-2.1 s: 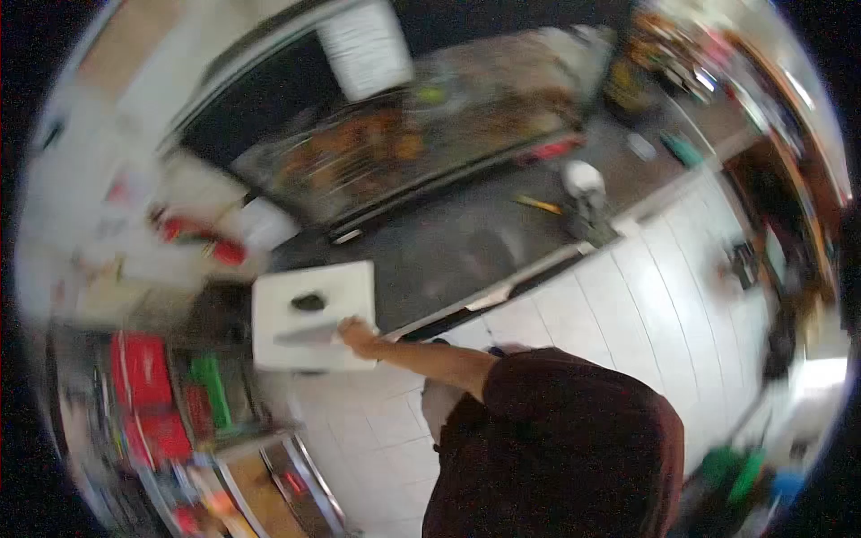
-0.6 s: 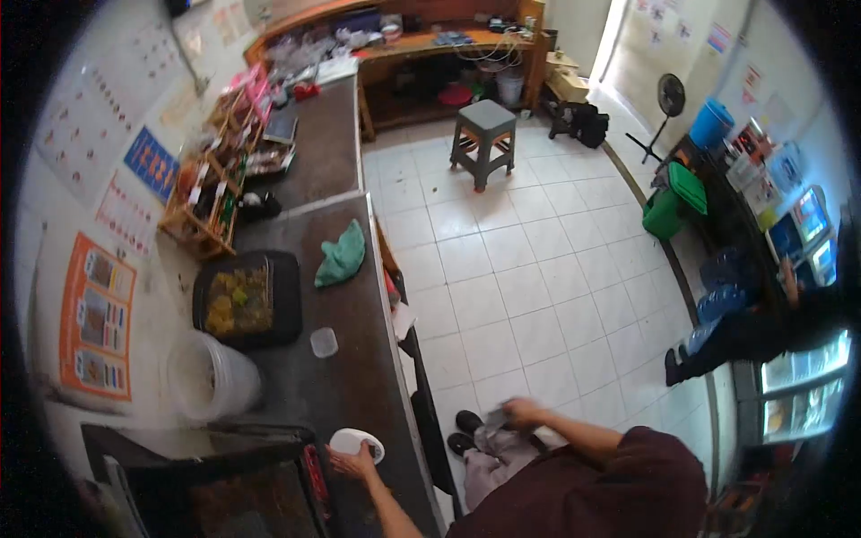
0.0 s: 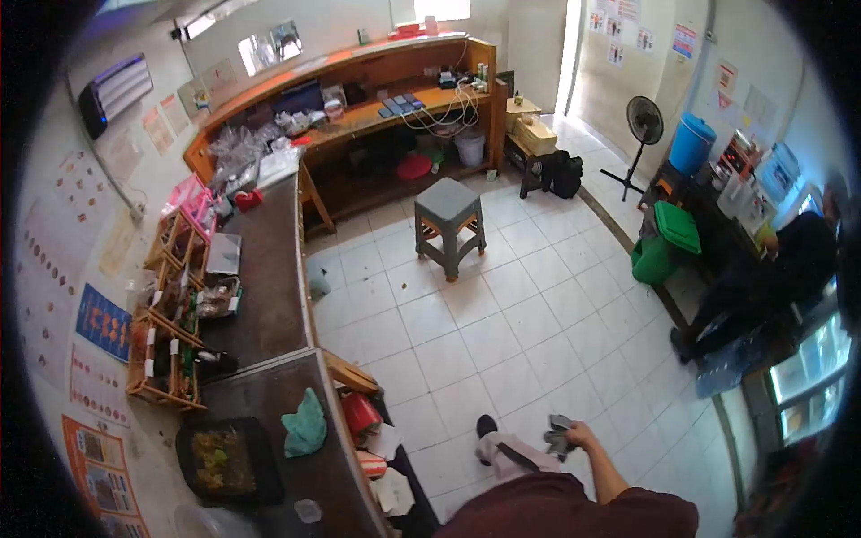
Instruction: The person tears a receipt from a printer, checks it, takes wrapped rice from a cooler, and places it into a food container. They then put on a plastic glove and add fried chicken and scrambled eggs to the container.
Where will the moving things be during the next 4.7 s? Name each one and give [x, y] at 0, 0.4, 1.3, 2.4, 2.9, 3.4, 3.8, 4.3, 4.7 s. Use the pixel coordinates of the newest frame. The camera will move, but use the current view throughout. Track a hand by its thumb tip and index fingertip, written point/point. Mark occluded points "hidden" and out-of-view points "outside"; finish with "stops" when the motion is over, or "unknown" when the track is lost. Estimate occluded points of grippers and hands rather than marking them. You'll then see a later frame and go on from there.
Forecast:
gray cloth: [558, 436] [438, 249] [462, 150] [449, 161] [442, 162] [445, 160] [451, 148] [457, 134] [475, 100]
white paper scrap: hidden hidden [435, 167] [435, 167] [440, 175] [463, 150] [486, 125] [517, 114] [531, 109]
small pale green packet: [491, 175] [491, 175] [491, 175] [451, 155] [450, 151] hidden hidden hidden hidden
left hand: [348, 526]/outside [425, 264]/[425, 266] [457, 185]/[443, 190] [456, 189]/[445, 196] [456, 189]/[445, 197] [455, 187]/[445, 192] [443, 172]/[437, 180] [450, 143]/[452, 146] [472, 102]/[469, 106]
right hand: [562, 434]/[564, 427] [451, 272]/[443, 262] [507, 185]/[506, 184] [453, 155]/[452, 153] [445, 172]/[441, 171] [497, 153]/[499, 155] [483, 124]/[483, 126] [512, 111]/[512, 115] [527, 104]/[527, 107]

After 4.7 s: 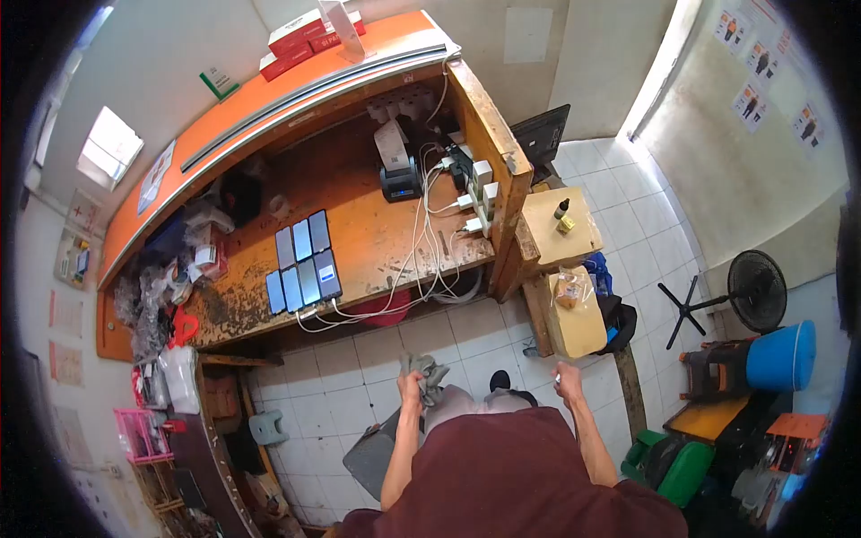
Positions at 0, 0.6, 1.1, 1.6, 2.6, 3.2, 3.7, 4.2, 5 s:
gray cloth: [425, 377] [491, 367] [575, 339] stops
white paper scrap: [558, 381] [513, 369] [578, 349] [446, 282] hidden [328, 217] [323, 227] [355, 214] [295, 265]
printed receipt with QR code: [391, 145] [391, 145] [391, 145] [391, 145] [395, 161] [296, 267] [304, 242] [325, 261] [277, 331]
left hand: [418, 376]/[414, 364] [498, 360]/[480, 346] [404, 463]/[399, 462] [401, 433]/[402, 433] [351, 389]/[350, 388] [270, 281]/[271, 278] [305, 240]/[304, 243] [297, 262]/[297, 266] [266, 334]/[266, 336]
right hand: [557, 364]/[553, 370] [508, 380]/[512, 359] [567, 346]/[581, 340] [436, 276]/[434, 270] [381, 200]/[387, 200] [318, 230]/[320, 227] [308, 230]/[312, 229] [336, 226]/[345, 229] [287, 285]/[286, 278]

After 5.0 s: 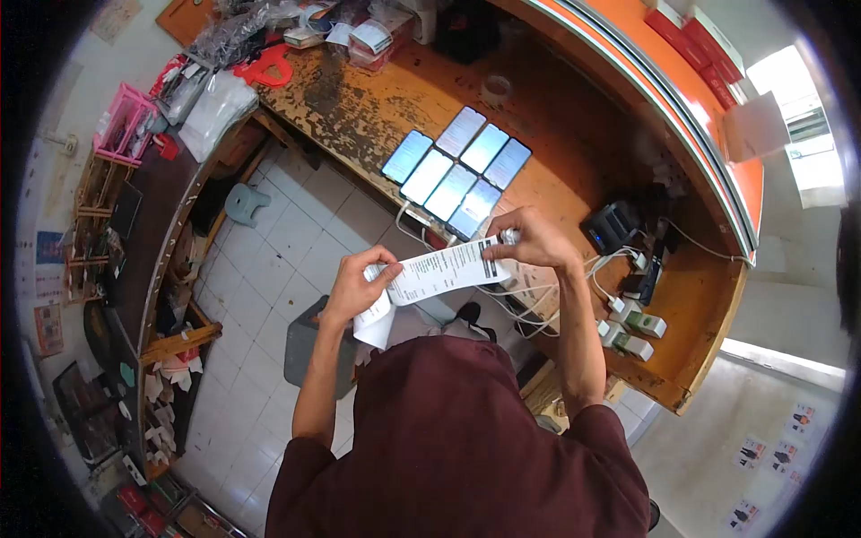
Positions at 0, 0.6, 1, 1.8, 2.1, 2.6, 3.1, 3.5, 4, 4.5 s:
white paper scrap: [510, 237] [313, 138] [268, 110] [240, 58] [236, 42] [238, 89] outside outside hidden hidden
printed receipt with QR code: [417, 280] [238, 187] [247, 161] [227, 102] [175, 160] [167, 146] [201, 92] [228, 112] [248, 104] [244, 116]
printed order slip: hidden [303, 145] [268, 113] [228, 74] [216, 69] [222, 105] outside outside stops
left hand: [400, 267]/[394, 265] [233, 175]/[223, 159] [238, 122]/[232, 109] [214, 105]/[215, 103] [172, 159]/[174, 154] [159, 145]/[159, 140] [193, 91]/[191, 80] [216, 110]/[212, 102] [237, 100]/[232, 89] [236, 117]/[229, 105]
right hand: [488, 257]/[490, 243] [311, 141]/[313, 134] [251, 128]/[256, 119] [229, 69]/[232, 69] [228, 43]/[229, 48] [225, 98]/[234, 97] outside outside outside outside

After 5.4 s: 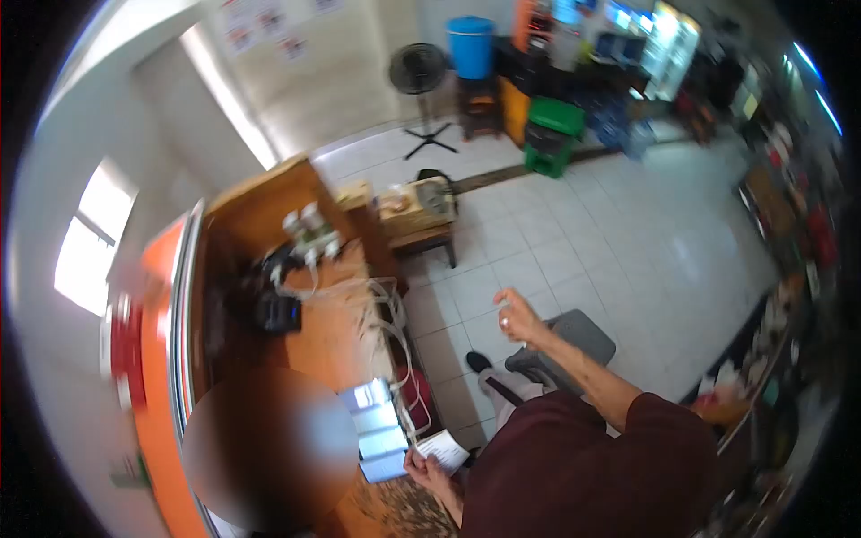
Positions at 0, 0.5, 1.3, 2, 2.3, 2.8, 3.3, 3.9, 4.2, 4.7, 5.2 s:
white paper scrap: [504, 320] [638, 256] [597, 138] [562, 109] hidden hidden hidden hidden hidden hidden hidden
printed receipt with QR code: [440, 452] [505, 219] [522, 96] [528, 85] [555, 69] [651, 108] [724, 147] [796, 191] [808, 204] [810, 217] [796, 208]
left hand: [432, 457]/[411, 452] [494, 213]/[487, 202] [514, 89]/[509, 88] [521, 79]/[516, 80] [551, 65]/[546, 63] [656, 105]/[658, 105] [728, 149]/[726, 152] [801, 185]/[805, 192] [812, 198]/[815, 205] [814, 211]/[814, 215] [797, 200]/[796, 201]
right hand: [499, 314]/[496, 307] [655, 236]/[650, 243] [599, 132]/[596, 136] [567, 108]/[565, 110] [575, 100]/[575, 105] [660, 115]/[660, 118] [732, 149]/[734, 154] [792, 195]/[793, 198] [806, 210]/[806, 212] [809, 225]/[809, 228] [809, 232]/[809, 234]

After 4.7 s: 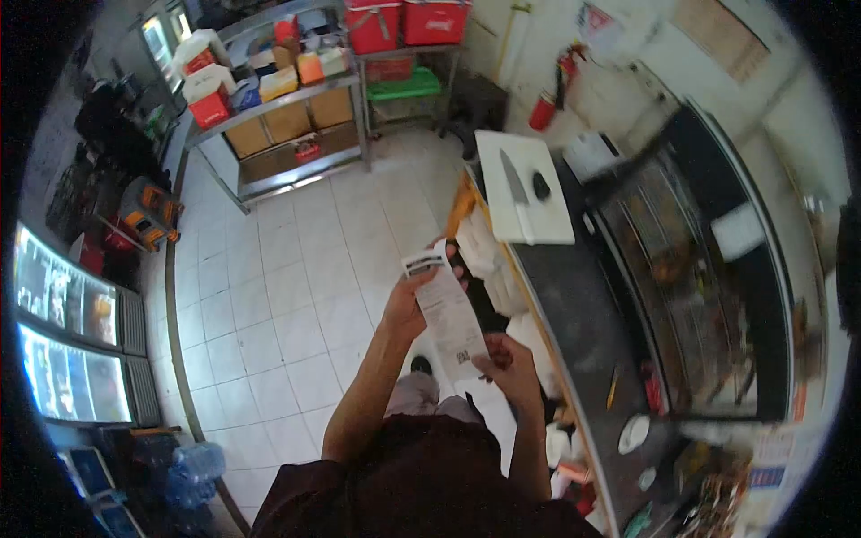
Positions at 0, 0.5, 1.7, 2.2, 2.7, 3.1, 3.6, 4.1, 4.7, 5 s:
printed receipt with QR code: [447, 312] [345, 192] [340, 13] hidden hidden hidden outside [306, 11] [259, 41] hidden
large red cooler lid: [364, 0] [364, 0] [371, 8] [329, 13] [328, 12] [345, 4] [368, 2] stops
white paper-wrapped rice: hidden hidden hidden outside [368, 53] outside outside [286, 27] [272, 36] [275, 33]
left hand: [433, 270]/[441, 239] [320, 164]/[321, 159] [339, 12]/[341, 12] [349, 14]/[336, 11] [347, 2]/[341, 2] outside outside [298, 14]/[277, 29] [263, 38]/[263, 38] [274, 30]/[270, 32]
right hand: [478, 358]/[483, 341] [436, 178]/[437, 172] outside outside [373, 51]/[370, 52] outside outside [288, 19]/[284, 22] [270, 35]/[269, 29] [274, 30]/[276, 26]

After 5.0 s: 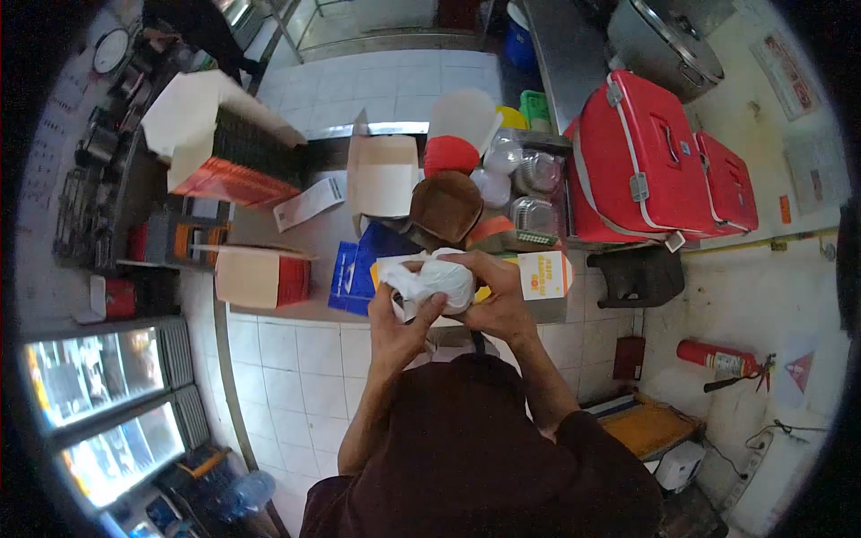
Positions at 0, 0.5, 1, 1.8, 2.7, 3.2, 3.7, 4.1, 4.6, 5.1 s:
printed receipt with QR code: hidden hidden hidden [370, 344] [404, 340] [354, 330] [411, 232] [420, 230] [382, 252] [328, 259]
white paper-wrapped rice: [436, 284] [451, 267] [416, 256] [394, 257] [455, 253] [437, 199] [432, 201] [430, 202] [426, 205] [422, 191]
left hand: [439, 296]/[416, 267] [420, 250]/[418, 255] [407, 262]/[406, 250] [390, 245]/[390, 242] [432, 240]/[449, 259] [358, 254]/[361, 243] [427, 235]/[414, 207] [435, 233]/[422, 205] [404, 250]/[390, 221] [351, 248]/[339, 225]
right hand: [439, 311]/[445, 258] [446, 296]/[460, 242] [408, 280]/[447, 236] [405, 301]/[414, 255] [447, 269]/[470, 242] [443, 196]/[437, 175] [435, 199]/[438, 184] [443, 193]/[445, 180] [448, 191]/[449, 183] [471, 176]/[468, 162]

